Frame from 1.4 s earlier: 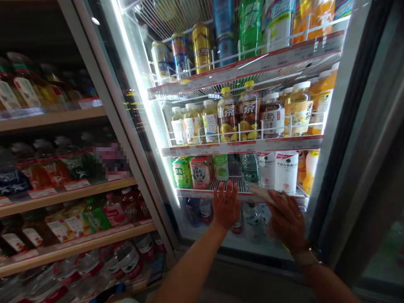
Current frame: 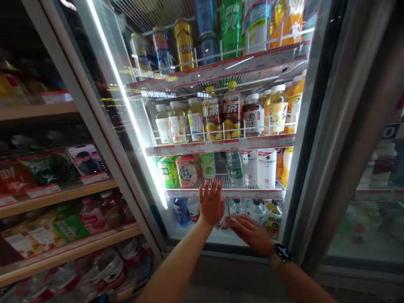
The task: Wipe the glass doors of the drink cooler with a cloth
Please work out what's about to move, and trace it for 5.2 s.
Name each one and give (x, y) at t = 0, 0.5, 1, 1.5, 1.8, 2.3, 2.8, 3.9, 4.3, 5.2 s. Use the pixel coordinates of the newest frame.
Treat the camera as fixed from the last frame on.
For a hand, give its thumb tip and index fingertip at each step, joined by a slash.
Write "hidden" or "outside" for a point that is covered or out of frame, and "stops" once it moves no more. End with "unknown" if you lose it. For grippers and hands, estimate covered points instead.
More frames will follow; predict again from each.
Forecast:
light grey cleaning cloth: (227, 222) (277, 184) (234, 206) (245, 197) (229, 218) (236, 192) (266, 186) (299, 177) (228, 210) (226, 203)
right hand: (236, 229)/(227, 226) (272, 191)/(273, 179) (245, 214)/(237, 211) (247, 205)/(238, 197) (236, 223)/(229, 221) (241, 200)/(231, 194) (269, 193)/(260, 186) (286, 188)/(291, 173) (237, 219)/(228, 216) (229, 215)/(218, 209)

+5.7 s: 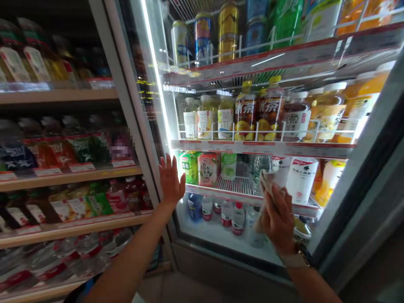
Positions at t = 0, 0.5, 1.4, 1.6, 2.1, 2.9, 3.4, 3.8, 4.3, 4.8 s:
light grey cleaning cloth: (268, 190) (195, 204) (176, 180) (165, 149) (177, 196) (168, 187) (179, 198) (173, 170) (182, 203) (178, 196)
left hand: (185, 176)/(174, 160) (183, 181)/(175, 167) (182, 191)/(178, 178) (183, 192)/(172, 179) (184, 209)/(168, 188) (184, 212)/(168, 190) (186, 211)/(170, 190) (190, 211)/(170, 189) (195, 203)/(170, 184) (192, 203)/(170, 183)
right hand: (265, 205)/(265, 195) (206, 214)/(195, 210) (187, 187)/(172, 183) (177, 160)/(154, 151) (185, 205)/(173, 200) (179, 195)/(164, 192) (187, 208)/(173, 204) (183, 179)/(165, 173) (191, 209)/(181, 205) (188, 206)/(173, 202)

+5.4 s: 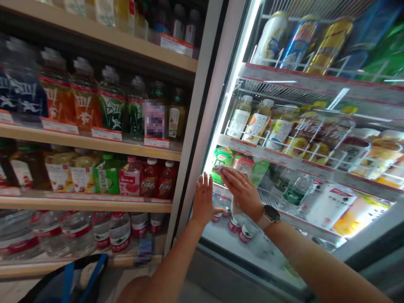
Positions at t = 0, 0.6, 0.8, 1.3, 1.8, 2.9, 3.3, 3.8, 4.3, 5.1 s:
light grey cleaning cloth: (225, 174) (234, 166) (217, 184) (228, 161) (217, 205) (231, 165) (233, 181) (246, 194) (240, 186) (257, 188)
left hand: (225, 206)/(211, 177) (221, 206)/(211, 177) (219, 204)/(211, 177) (218, 207)/(210, 177) (217, 203)/(211, 178) (230, 207)/(213, 181) (243, 215)/(242, 192) (254, 212)/(245, 183) (253, 200)/(244, 181) (254, 188)/(254, 172)
right hand: (231, 186)/(220, 175) (238, 173)/(227, 160) (227, 197)/(215, 187) (234, 173)/(220, 163) (225, 215)/(217, 206) (237, 180)/(226, 166) (231, 197)/(227, 181) (264, 206)/(256, 194) (265, 209)/(269, 197) (273, 221)/(282, 208)

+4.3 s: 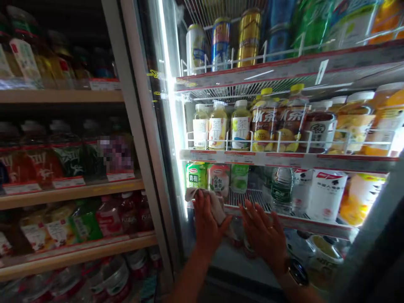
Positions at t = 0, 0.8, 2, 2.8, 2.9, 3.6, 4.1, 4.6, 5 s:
light grey cleaning cloth: (208, 204) (222, 203) (210, 231) (205, 227) (212, 206) (197, 246) (222, 193) (196, 235) (235, 187)
left hand: (229, 215)/(208, 198) (223, 203)/(212, 186) (209, 224)/(194, 215) (207, 218)/(189, 209) (215, 201)/(199, 188) (186, 233)/(171, 227) (224, 192)/(213, 176) (192, 224)/(175, 217) (245, 202)/(244, 184)
right hand: (244, 223)/(240, 209) (258, 235)/(258, 219) (253, 238)/(257, 221) (253, 239)/(257, 221) stops

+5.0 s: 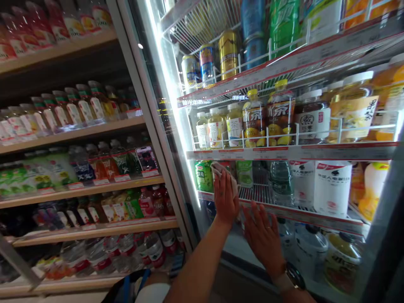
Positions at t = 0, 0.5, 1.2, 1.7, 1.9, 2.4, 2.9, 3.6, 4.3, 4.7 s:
light grey cleaning cloth: (224, 178) (219, 206) (226, 215) (222, 197) (225, 219) (211, 194) (193, 198) (196, 223) (215, 184) (231, 206)
left hand: (235, 191)/(229, 175) (228, 214)/(223, 202) (233, 228)/(237, 217) (233, 211)/(229, 197) (231, 231)/(235, 221) (214, 194)/(206, 181) (197, 195)/(186, 186) (200, 222)/(189, 213) (225, 194)/(218, 180) (240, 218)/(237, 204)

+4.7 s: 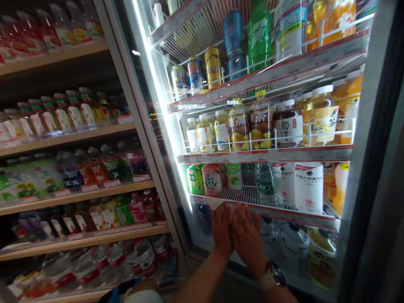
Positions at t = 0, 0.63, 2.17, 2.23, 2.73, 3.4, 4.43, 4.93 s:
light grey cleaning cloth: (219, 209) (221, 207) (168, 169) (171, 173) (175, 174) (179, 196) (185, 160) (190, 203)
left hand: (228, 220)/(225, 206) (201, 217)/(196, 202) (163, 270)/(160, 268) unknown
right hand: (237, 226)/(232, 210) (218, 224)/(215, 210) (178, 188)/(165, 178) (180, 192)/(166, 183) (183, 191)/(168, 183) (188, 207)/(175, 201) (191, 176)/(175, 166) (202, 215)/(190, 209)

